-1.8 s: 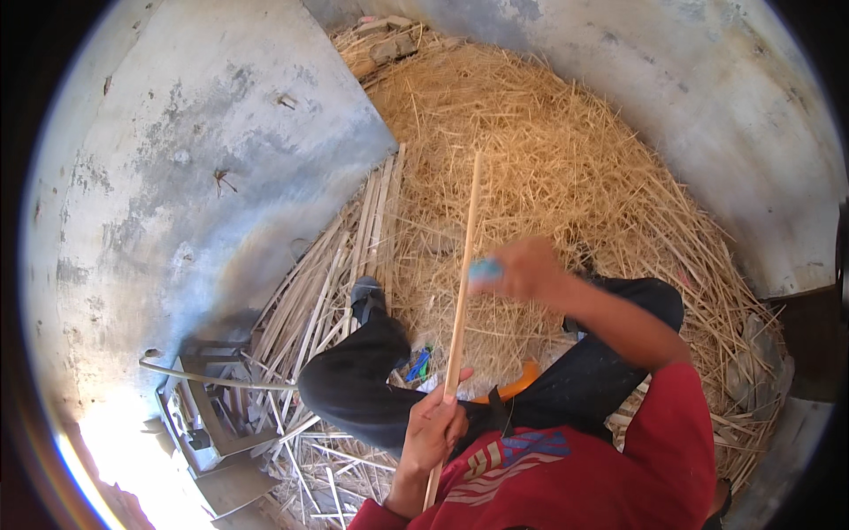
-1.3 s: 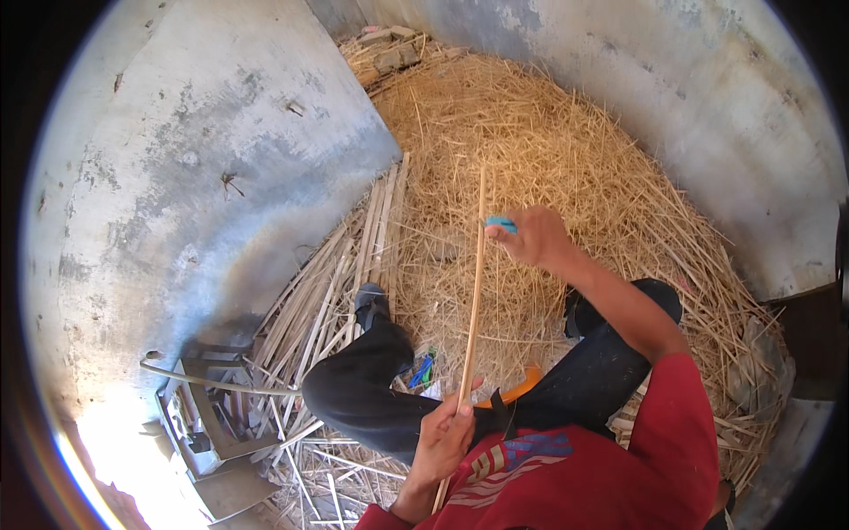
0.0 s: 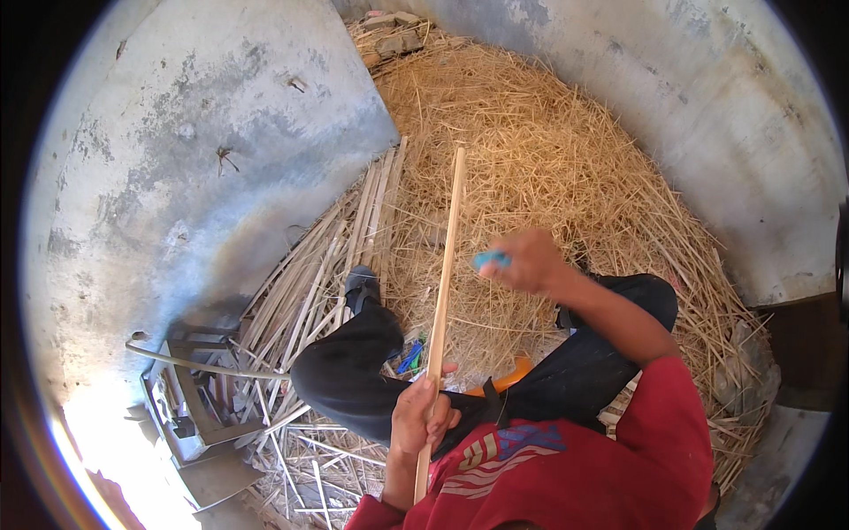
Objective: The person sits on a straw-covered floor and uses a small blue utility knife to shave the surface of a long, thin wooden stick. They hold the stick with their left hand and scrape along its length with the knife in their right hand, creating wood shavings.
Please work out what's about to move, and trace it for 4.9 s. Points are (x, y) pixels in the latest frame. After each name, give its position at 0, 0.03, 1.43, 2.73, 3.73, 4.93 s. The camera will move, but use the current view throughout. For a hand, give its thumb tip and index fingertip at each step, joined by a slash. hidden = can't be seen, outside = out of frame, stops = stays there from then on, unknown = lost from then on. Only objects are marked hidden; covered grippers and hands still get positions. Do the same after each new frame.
long thin wooden stick: (438, 339) (438, 337) (460, 340) (450, 337) (454, 340) (435, 340)
blue utility knife: (497, 260) (491, 279) (499, 227) (489, 233) (487, 241) (539, 172)
left hand: (425, 381)/(452, 368) (424, 380)/(453, 368) (445, 390)/(468, 378) (436, 386)/(460, 371) (461, 393)/(446, 360) (434, 395)/(431, 362)
right hand: (481, 265)/(501, 256) (473, 286)/(497, 271) (475, 243)/(500, 243) (462, 266)/(499, 251) (470, 247)/(505, 245) (519, 170)/(550, 195)

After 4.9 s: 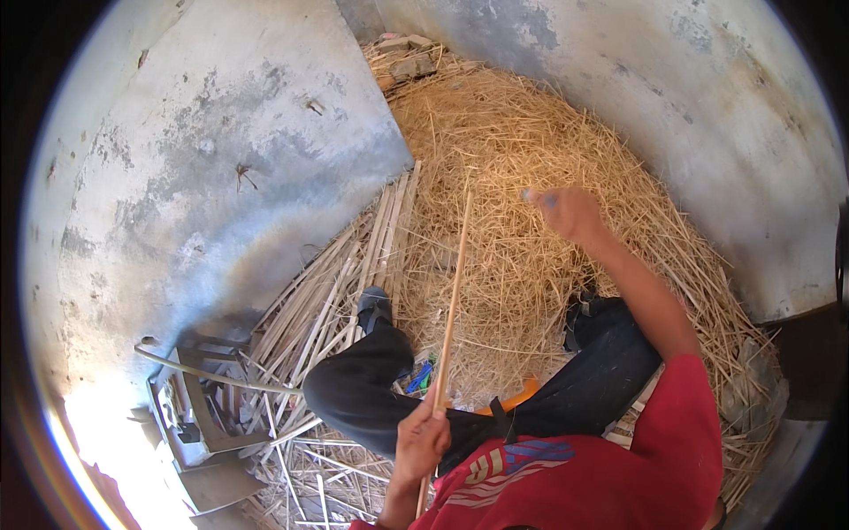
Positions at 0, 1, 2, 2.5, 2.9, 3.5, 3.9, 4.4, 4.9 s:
long thin wooden stick: (444, 360) (465, 351) (484, 361) (449, 353) (455, 349) (459, 339) (477, 354) (459, 348) (474, 355)
blue utility knife: (545, 200) (497, 289) (531, 212) (488, 315) (486, 323) (495, 284) (545, 184) (497, 295) (516, 234)
left hand: (442, 412)/(440, 381) (461, 405)/(455, 373) (476, 418)/(469, 385) (432, 402)/(449, 373) (437, 395)/(463, 377) (445, 396)/(469, 377) (456, 412)/(478, 396) (449, 401)/(468, 386) (465, 405)/(478, 390)
right hand: (526, 198)/(556, 222) (478, 303)/(510, 286) (505, 230)/(536, 232) (473, 322)/(500, 300) (469, 348)/(503, 314) (477, 296)/(512, 276) (534, 174)/(554, 201) (480, 310)/(513, 287) (496, 246)/(524, 255)

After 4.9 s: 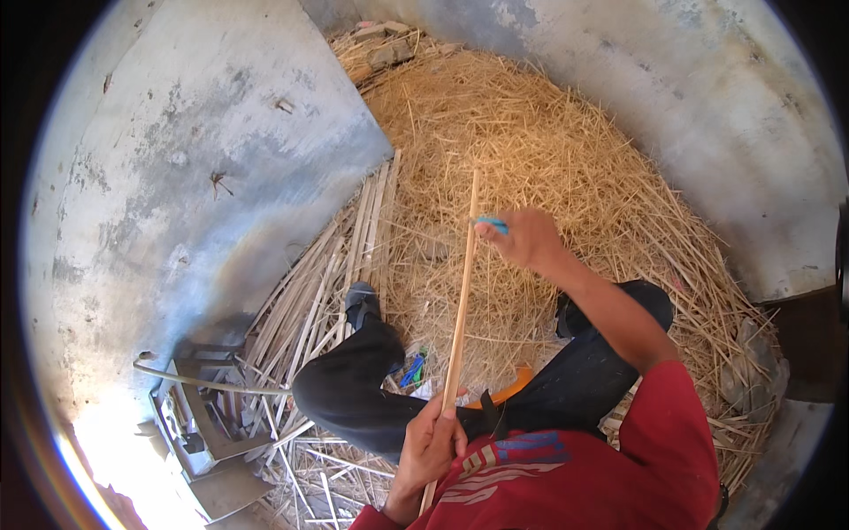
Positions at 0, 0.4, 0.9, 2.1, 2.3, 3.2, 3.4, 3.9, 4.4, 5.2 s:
long thin wooden stick: (456, 355) (497, 360) (450, 349) (447, 344) (455, 349) (456, 342) (449, 339) (453, 349) (470, 357) (449, 358)
blue utility knife: (497, 224) (544, 173) (493, 291) (485, 280) (508, 214) (500, 237) (485, 285) (503, 218) (526, 185) (485, 284)
left hand: (450, 407)/(463, 391) (469, 437)/(483, 420) (434, 416)/(457, 417) (431, 399)/(445, 421) (434, 405)/(447, 426) (435, 402)/(451, 423) (432, 400)/(447, 422) (441, 413)/(450, 431) (462, 422)/(464, 439) (446, 418)/(450, 438)
right hand: (476, 239)/(507, 245) (518, 168)/(544, 195) (469, 315)/(508, 286) (468, 296)/(506, 262) (480, 243)/(517, 229) (473, 265)/(506, 246) (467, 304)/(504, 277) (478, 249)/(516, 235) (508, 188)/(538, 195) (467, 290)/(506, 272)

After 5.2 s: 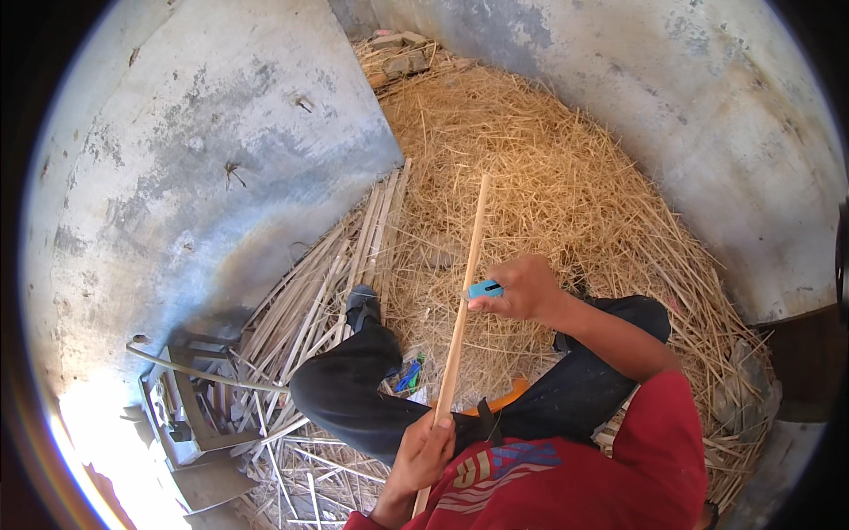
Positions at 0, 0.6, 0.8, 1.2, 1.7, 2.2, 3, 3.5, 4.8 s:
long thin wooden stick: (454, 356) (489, 365) (443, 360) (455, 352) (453, 351) (455, 355) (452, 360) (485, 367) (456, 353)
blue utility knife: (491, 289) (553, 180) (543, 191) (497, 254) (482, 306) (489, 264) (495, 291) (483, 291) (500, 245)
left hand: (447, 415)/(449, 436) (465, 431)/(465, 447) (443, 422)/(447, 439) (443, 411)/(452, 428) (453, 413)/(456, 424) (466, 430)/(457, 435) (442, 420)/(450, 431) (468, 426)/(468, 428) (439, 404)/(461, 424)
right hand: (474, 292)/(511, 279) (533, 175)/(552, 198) (529, 188)/(536, 201) (469, 295)/(501, 277) (467, 313)/(497, 291) (474, 267)/(501, 262) (479, 296)/(509, 284) (467, 310)/(503, 300) (478, 268)/(510, 258)

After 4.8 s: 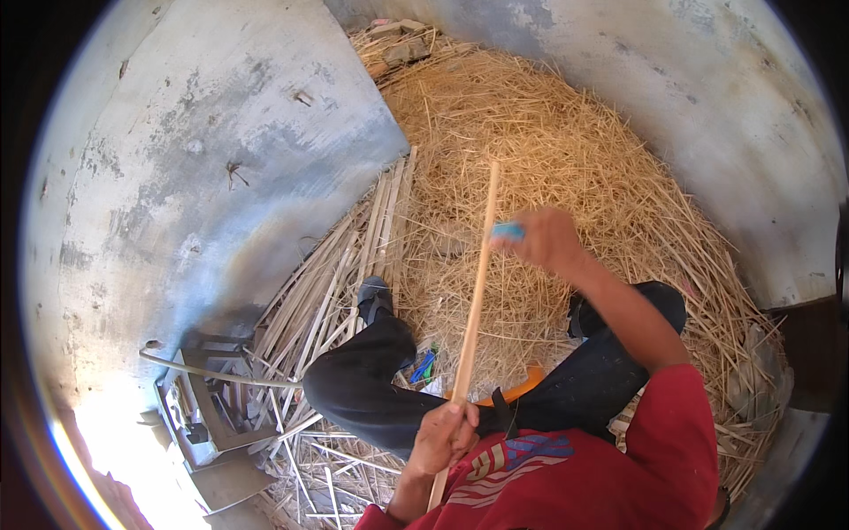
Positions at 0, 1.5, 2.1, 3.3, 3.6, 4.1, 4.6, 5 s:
long thin wooden stick: (470, 346) (487, 352) (471, 349) (467, 355) (469, 356) (479, 363) (520, 407) (455, 347)
blue utility knife: (512, 232) (535, 196) (508, 273) (504, 234) (502, 264) (512, 230) (555, 163) (499, 308)
left hand: (453, 399)/(476, 419) (468, 421)/(487, 433) (457, 419)/(478, 432) (460, 416)/(476, 429) (465, 419)/(472, 429) (473, 428)/(476, 433) (486, 442)/(489, 445) (443, 408)/(465, 423)
right hand: (491, 257)/(522, 245) (511, 208)/(546, 213) (492, 277)/(524, 265) (482, 268)/(513, 259) (483, 274)/(514, 267) (489, 248)/(518, 246) (534, 161)/(563, 189) (486, 320)/(508, 290)

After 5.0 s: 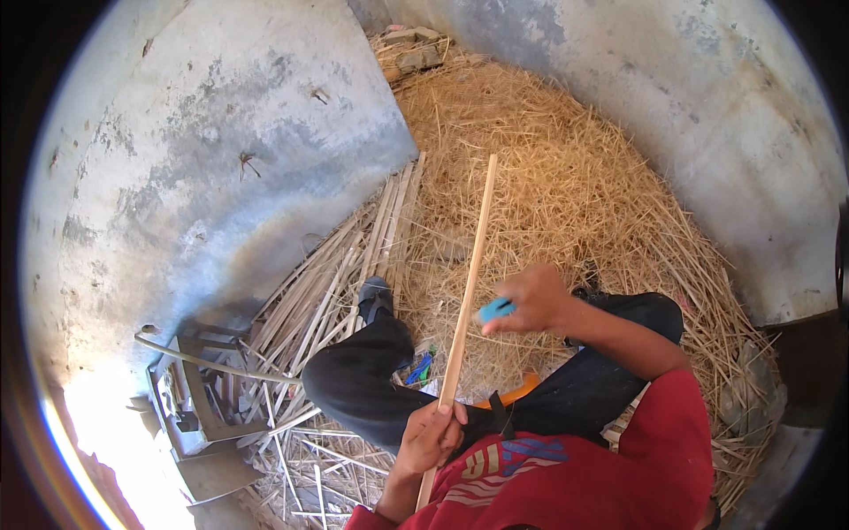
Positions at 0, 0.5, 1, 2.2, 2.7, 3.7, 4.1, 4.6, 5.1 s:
long thin wooden stick: (458, 344) (456, 336) (460, 333) (362, 257) (291, 75) (489, 258) (534, 273) (477, 266) (472, 264)
blue utility knife: (501, 309) (490, 302) (503, 243) (569, 195) (550, 216) (580, 197) (594, 188) (507, 275) (500, 295)
left hand: (444, 403)/(464, 419) (444, 386)/(457, 405) (446, 385)/(448, 403) (374, 334)/(398, 352) (276, 5)/(320, 39) (520, 308)/(521, 290) (479, 343)/(484, 334) (472, 319)/(482, 314) (466, 328)/(478, 324)
right hand: (489, 319)/(510, 292) (478, 309)/(512, 283) (483, 271)/(521, 261) (551, 201)/(584, 215) (527, 223)/(555, 235) (572, 168)/(559, 188) (581, 162)/(574, 187) (488, 293)/(517, 263) (479, 324)/(518, 293)

